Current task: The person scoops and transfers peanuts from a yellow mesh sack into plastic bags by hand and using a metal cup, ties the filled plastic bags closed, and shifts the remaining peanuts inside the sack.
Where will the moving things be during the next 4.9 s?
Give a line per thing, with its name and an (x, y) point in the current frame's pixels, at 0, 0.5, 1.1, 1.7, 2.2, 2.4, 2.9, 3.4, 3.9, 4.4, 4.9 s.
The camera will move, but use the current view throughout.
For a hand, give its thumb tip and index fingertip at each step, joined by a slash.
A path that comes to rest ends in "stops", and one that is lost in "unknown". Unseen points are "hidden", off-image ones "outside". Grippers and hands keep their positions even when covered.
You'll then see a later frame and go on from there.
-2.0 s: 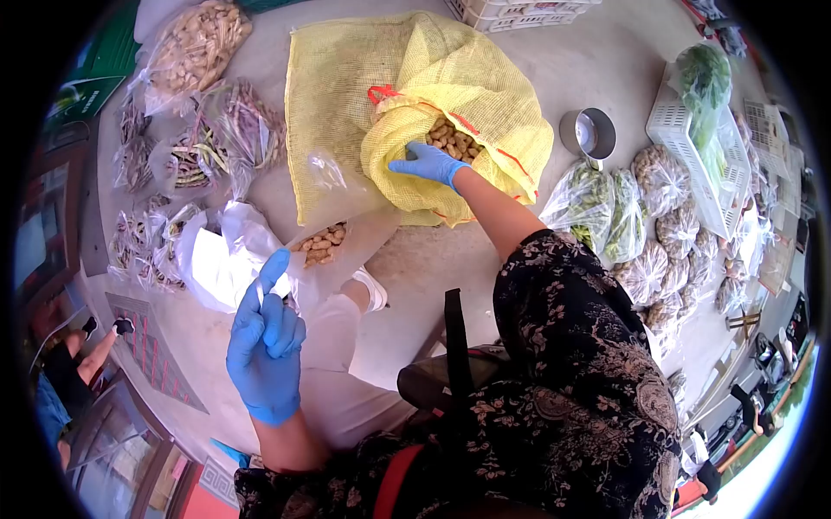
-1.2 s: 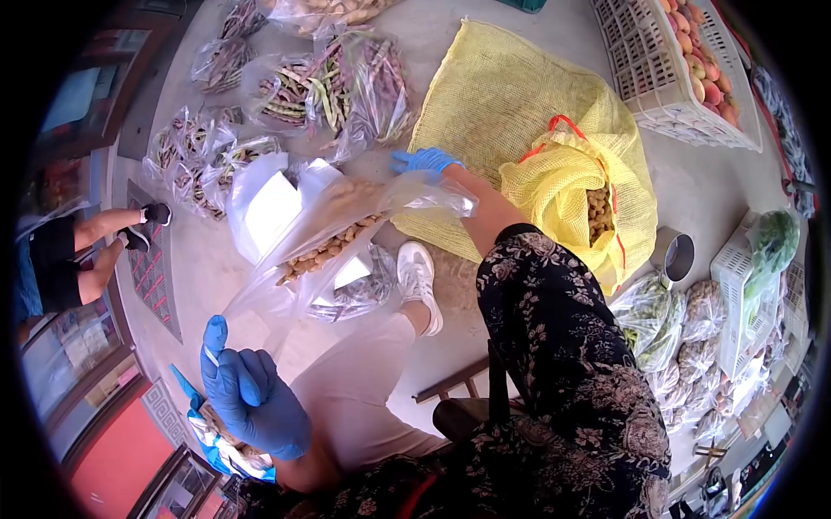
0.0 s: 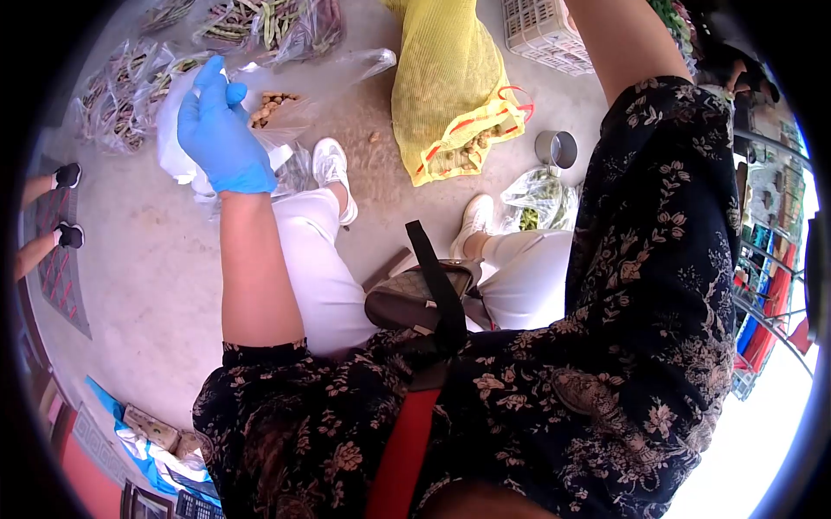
yellow mesh sack of peanuts: (459, 64) (449, 52) (449, 52) (449, 52) (409, 34) (418, 43) (433, 38) (432, 18) (442, 14) (426, 37) (413, 44)
clear plastic bag with peanuts: (302, 118) (315, 104) (404, 151) (384, 170) (389, 179) stops
metal cup: (556, 149) (556, 149) (556, 149) (548, 132) (432, 135) (427, 148) (426, 135) (453, 59) (444, 91) (471, 139) (511, 149)

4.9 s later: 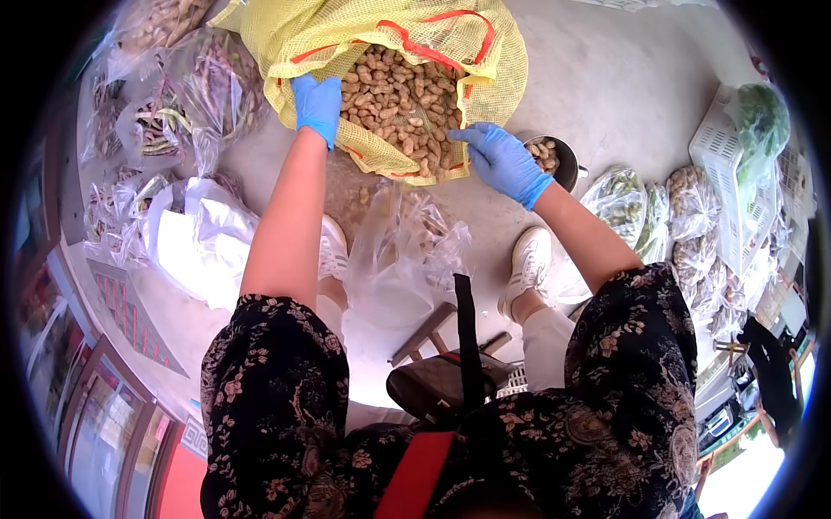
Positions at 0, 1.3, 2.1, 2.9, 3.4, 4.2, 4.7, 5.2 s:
yellow mesh sack of peanuts: (383, 65) (429, 21) (429, 21) (358, 40) (370, 62) (374, 68) (379, 66) (382, 26)
clear plastic bag with peanuts: (409, 244) (635, 121) (608, 92) (598, 93) stops
left hand: (341, 79)/(323, 61) (594, 51)/(607, 69) (590, 25)/(592, 36) (365, 83)/(348, 77) (376, 90)/(353, 82) (373, 106)/(369, 110) (392, 116)/(399, 129) (537, 139)/(538, 146)
right hand: (477, 144)/(460, 127) (743, 166)/(751, 182) (618, 153)/(620, 138) (423, 26)/(429, 22) (420, 87)/(435, 65) (401, 110)/(409, 100) (412, 113)/(405, 117) (563, 150)/(545, 156)

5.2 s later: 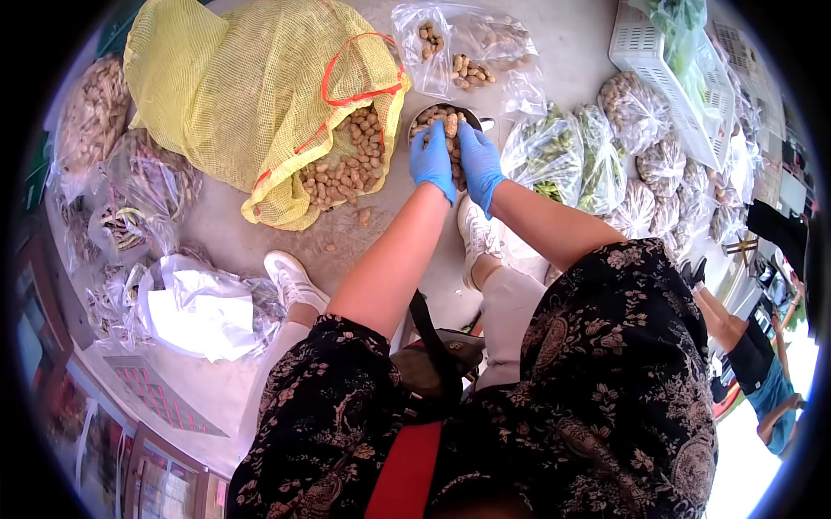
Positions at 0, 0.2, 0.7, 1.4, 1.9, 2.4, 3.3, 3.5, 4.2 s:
yellow mesh sack of peanuts: (266, 104) (266, 104) (266, 104) (266, 104) (266, 104) (266, 104) (266, 104) (266, 104) (238, 83)
clear plastic bag with peanuts: (467, 58) (467, 58) (467, 58) (468, 9) (497, 28) (477, 29) (486, 42) (475, 51) (475, 51)
metal cup: (445, 127) (445, 127) (445, 127) (530, 58) (564, 36) (569, 21) (595, 53) (581, 60) (581, 60)
left hand: (433, 120)/(439, 126) (445, 106)/(458, 112) (500, 81)/(464, 43) (425, 51)/(436, 39) (496, 29)/outside (483, 25)/outside (491, 46)/(476, 13) (422, 142)/(411, 109) (236, 112)/(219, 100)
right hand: (461, 121)/(447, 133) (460, 105)/(445, 119) (507, 134)/(501, 113) (570, 112)/(561, 128) (537, 59)/(546, 70) (547, 55)/(555, 65) (572, 65)/(558, 66) (550, 91)/(554, 91) (290, 44)/(299, 34)

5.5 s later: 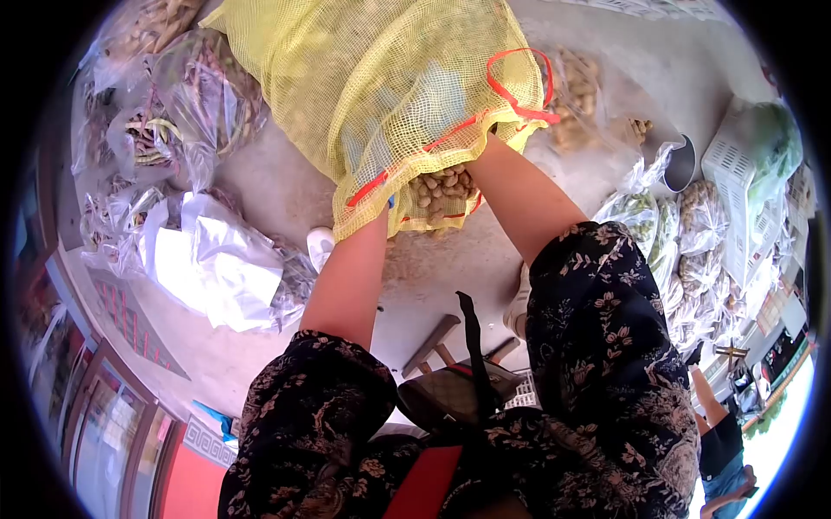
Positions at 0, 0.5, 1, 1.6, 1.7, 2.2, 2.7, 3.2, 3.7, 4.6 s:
yellow mesh sack of peanuts: (390, 91) (392, 99) (414, 74) (434, 38) stops
clear plastic bag with peanuts: (591, 106) (591, 106) (591, 106) (591, 106) (591, 106) (591, 106) (593, 96) (623, 120) (624, 132) (627, 124)
left hand: (388, 152)/(383, 168) (370, 175)/(379, 195) (409, 160)/(425, 178) (680, 163)/(668, 149) (688, 135)/(671, 124) (619, 104)/(614, 109) (594, 126)/(604, 87) (621, 110)/(620, 104) (629, 154)/(632, 145) (625, 145)/(628, 136)
right hand: (422, 124)/(428, 112) (415, 148)/(419, 137) (422, 160)/(425, 149) (713, 180)/(702, 161) (712, 150)/(701, 132) (645, 117)/(633, 110) (659, 149)/(665, 139) (707, 175)/(709, 171) (617, 170)/(617, 164) (549, 148)/(546, 142)

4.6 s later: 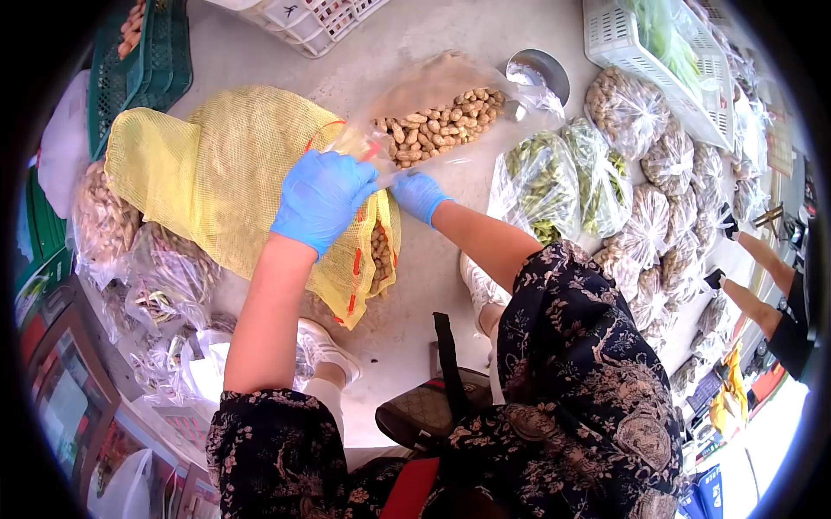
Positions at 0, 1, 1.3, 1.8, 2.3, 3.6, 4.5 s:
yellow mesh sack of peanuts: (247, 182) (278, 218) (293, 222) (280, 241) (265, 205) (315, 173) (315, 173)
clear plastic bag with peanuts: (435, 119) (409, 153) (426, 138) (439, 127) (439, 127) (439, 127) (437, 114)
left hand: (369, 185)/(366, 175) (369, 301)/(368, 298) (280, 259)/(275, 254) (325, 267)/(347, 267) (326, 243)/(357, 231) (430, 201)/(446, 199) (397, 97)/(396, 75)
right hand: (401, 185)/(397, 180) (428, 146)/(433, 132) (445, 138)/(460, 125) (332, 264)/(329, 228) (343, 241)/(351, 199) (456, 217)/(456, 199) (490, 79)/(475, 84)

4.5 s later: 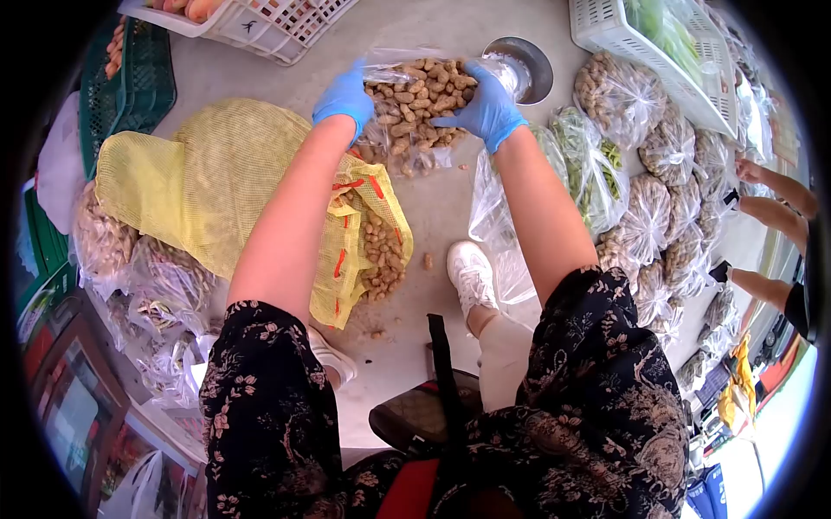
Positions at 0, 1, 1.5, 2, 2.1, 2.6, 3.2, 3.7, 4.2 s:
clear plastic bag with peanuts: (415, 106) (425, 99) (429, 104) (433, 107) (431, 106) (429, 106) (412, 99) (413, 104) (412, 116)
left hand: (363, 92)/(363, 69) (347, 114)/(349, 110) (340, 156)/(346, 157) (346, 175)/(348, 163) (352, 173)/(354, 160) (375, 192)/(380, 182) (283, 138)/(295, 133) (319, 179)/(329, 160) (341, 286)/(318, 259)
right hand: (462, 64)/(448, 71) (449, 119)/(450, 109) (439, 171)/(431, 165) (426, 200)/(424, 191) (421, 205)/(419, 201) (487, 77)/(500, 71) (491, 11)/(471, 9) (512, 119)/(520, 110) (442, 143)/(428, 134)

